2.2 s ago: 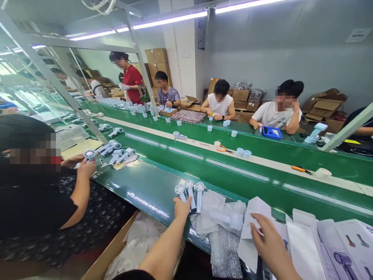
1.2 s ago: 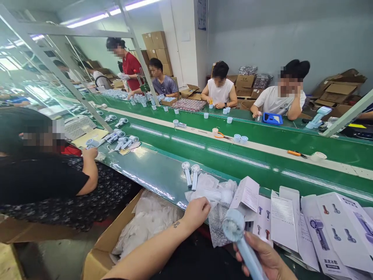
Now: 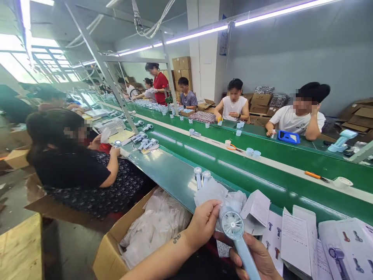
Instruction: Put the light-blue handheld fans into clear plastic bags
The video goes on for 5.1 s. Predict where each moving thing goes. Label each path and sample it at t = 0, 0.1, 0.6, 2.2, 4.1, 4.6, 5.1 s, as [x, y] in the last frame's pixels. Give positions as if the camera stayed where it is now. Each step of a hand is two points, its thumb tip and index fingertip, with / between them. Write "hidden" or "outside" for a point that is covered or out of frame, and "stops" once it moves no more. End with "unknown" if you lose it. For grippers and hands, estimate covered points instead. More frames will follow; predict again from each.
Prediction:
light-blue handheld fan: [240, 241] [241, 238] [231, 246] [263, 258] [269, 189] [265, 162] hidden
clear plastic bag: [217, 204] [220, 206] [225, 211] [263, 256] [269, 188] [265, 161] hidden
white fan box: [256, 212] [256, 212] [256, 212] [256, 212] [260, 196] [262, 167] hidden
left hand: [218, 208]/[224, 210] [218, 210]/[223, 212] [213, 211]/[216, 210] outside/[275, 233] [261, 192]/[263, 186] [221, 176]/[223, 178] [198, 180]/[198, 184]
right hand: [243, 231]/[227, 234] [244, 229]/[229, 232] [229, 236]/[225, 220] unknown

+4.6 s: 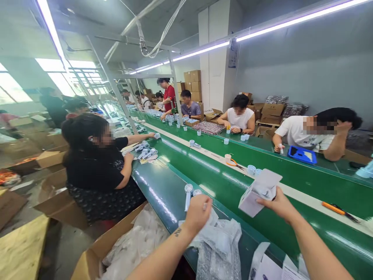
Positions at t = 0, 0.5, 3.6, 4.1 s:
light-blue handheld fan: [188, 197] [186, 195] outside [221, 238]
clear plastic bag: hidden hidden [221, 271] [224, 241]
white fan box: [258, 196] hidden [274, 220] [274, 220]
left hand: [208, 202]/[210, 205] [187, 201]/[187, 206] unknown

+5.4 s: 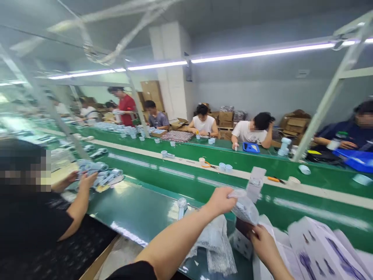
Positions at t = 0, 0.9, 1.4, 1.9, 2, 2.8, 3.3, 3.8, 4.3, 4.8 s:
light-blue handheld fan: [245, 207] [247, 226] [249, 238] [263, 246] [262, 248] [249, 240] [249, 230] [248, 223] [224, 181] hidden
light-blue handheld fan: [182, 208] [182, 208] [182, 208] [182, 208] [182, 208] [182, 208] [182, 208] [182, 208] [181, 216] [200, 203]
clear plastic bag: [244, 205] [247, 224] [249, 235] [263, 244] [262, 246] [250, 238] [249, 229] [249, 221] [225, 180] hidden
white fan box: [243, 238] [246, 251] [249, 260] [268, 264] [266, 265] [256, 257] [255, 256] [248, 225] [223, 183] [222, 181]

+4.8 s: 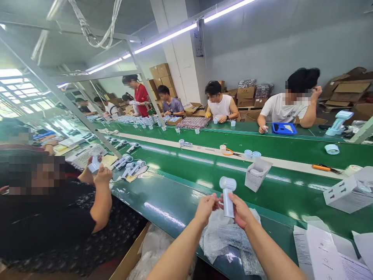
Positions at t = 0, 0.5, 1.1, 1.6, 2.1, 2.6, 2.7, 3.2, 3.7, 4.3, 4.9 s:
light-blue handheld fan: [228, 196] [242, 236] [228, 235] [208, 236] [228, 247] [237, 262] [238, 266] [250, 267] [258, 267] [266, 240] [308, 242]
clear plastic bag: [213, 232] [205, 214] [194, 208] [195, 212] [198, 226] [209, 238] [211, 245] [234, 259] [262, 261] [270, 242] [311, 241]
white fan box: hidden hidden hidden hidden hidden hidden hidden hidden [345, 272] [317, 260] [316, 261]
left hand: [218, 197]/[217, 204] [196, 191]/[195, 194] [202, 228]/[202, 229] [202, 227]/[198, 229] [210, 223]/[209, 227] [206, 245]/[213, 236] [206, 249]/[213, 241] [236, 273]/[244, 262] [250, 258]/[245, 236] [255, 221]/[249, 224] [292, 230]/[295, 228]
right hand: [229, 192]/[226, 197] [243, 228]/[239, 226] [223, 230]/[227, 227] [205, 231]/[203, 226] [229, 249]/[218, 219] [234, 252]/[228, 239] [234, 253]/[230, 241] [237, 250]/[237, 249] [281, 265]/[277, 264] [303, 233]/[305, 221] [301, 261]/[303, 237]

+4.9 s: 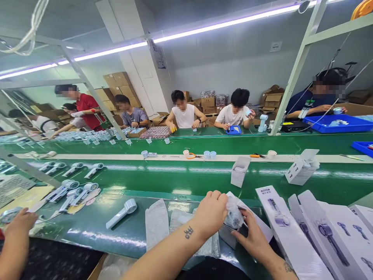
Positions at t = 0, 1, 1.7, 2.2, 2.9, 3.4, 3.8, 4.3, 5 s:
light-blue handheld fan: [233, 214] [237, 211] [236, 218] [229, 199] hidden hidden hidden hidden hidden
light-blue handheld fan: [122, 213] [122, 213] [122, 213] [122, 213] [122, 213] [121, 217] [130, 208] [163, 206] [195, 249]
clear plastic bag: [233, 212] [236, 208] [236, 216] [230, 197] hidden hidden hidden hidden hidden
clear plastic bag: [157, 224] [157, 224] [157, 224] [157, 224] [161, 226] [155, 216] [159, 194] [179, 201] [181, 238]
white fan box: [242, 226] [236, 225] [240, 221] [231, 201] [230, 167] stops
left hand: [222, 208]/[225, 206] [221, 201]/[227, 201] [234, 229]/[236, 216] [202, 221]/[206, 220] [153, 235]/[156, 235] [120, 229]/[118, 219] [132, 220]/[132, 217] [157, 230]/[156, 217] [183, 248]/[183, 239]
right hand: [236, 231]/[237, 212] [236, 226]/[245, 227] [230, 236]/[234, 212] [228, 207]/[236, 186] [184, 196]/[189, 187] [155, 205]/[159, 205] [158, 188]/[159, 190] [173, 194]/[174, 196] [194, 225]/[189, 231]

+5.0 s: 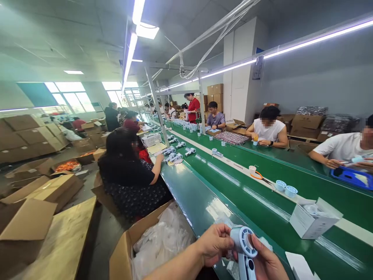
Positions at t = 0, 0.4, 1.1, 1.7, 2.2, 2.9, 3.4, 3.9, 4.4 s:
light-blue handheld fan: [245, 253] [234, 270] outside outside outside outside [284, 264] [257, 222] [285, 236]
clear plastic bag: [230, 233] [222, 232] [233, 222] [261, 251] [280, 242] [287, 278] [287, 263] [261, 223] [289, 235]
white fan box: hidden outside outside outside outside outside outside [307, 271] [287, 277]
left hand: [235, 241]/[231, 235] [222, 235]/[223, 237] [232, 256]/[235, 263] [239, 277]/[247, 279] [270, 270]/[255, 262] outside/[262, 274] [280, 275]/[285, 255] [250, 217]/[248, 217] [273, 223]/[269, 227]
right hand: [250, 233]/[241, 234] [229, 237]/[229, 241] [241, 250]/[248, 245] outside outside outside outside [295, 274]/[300, 257] [277, 271]/[298, 260]

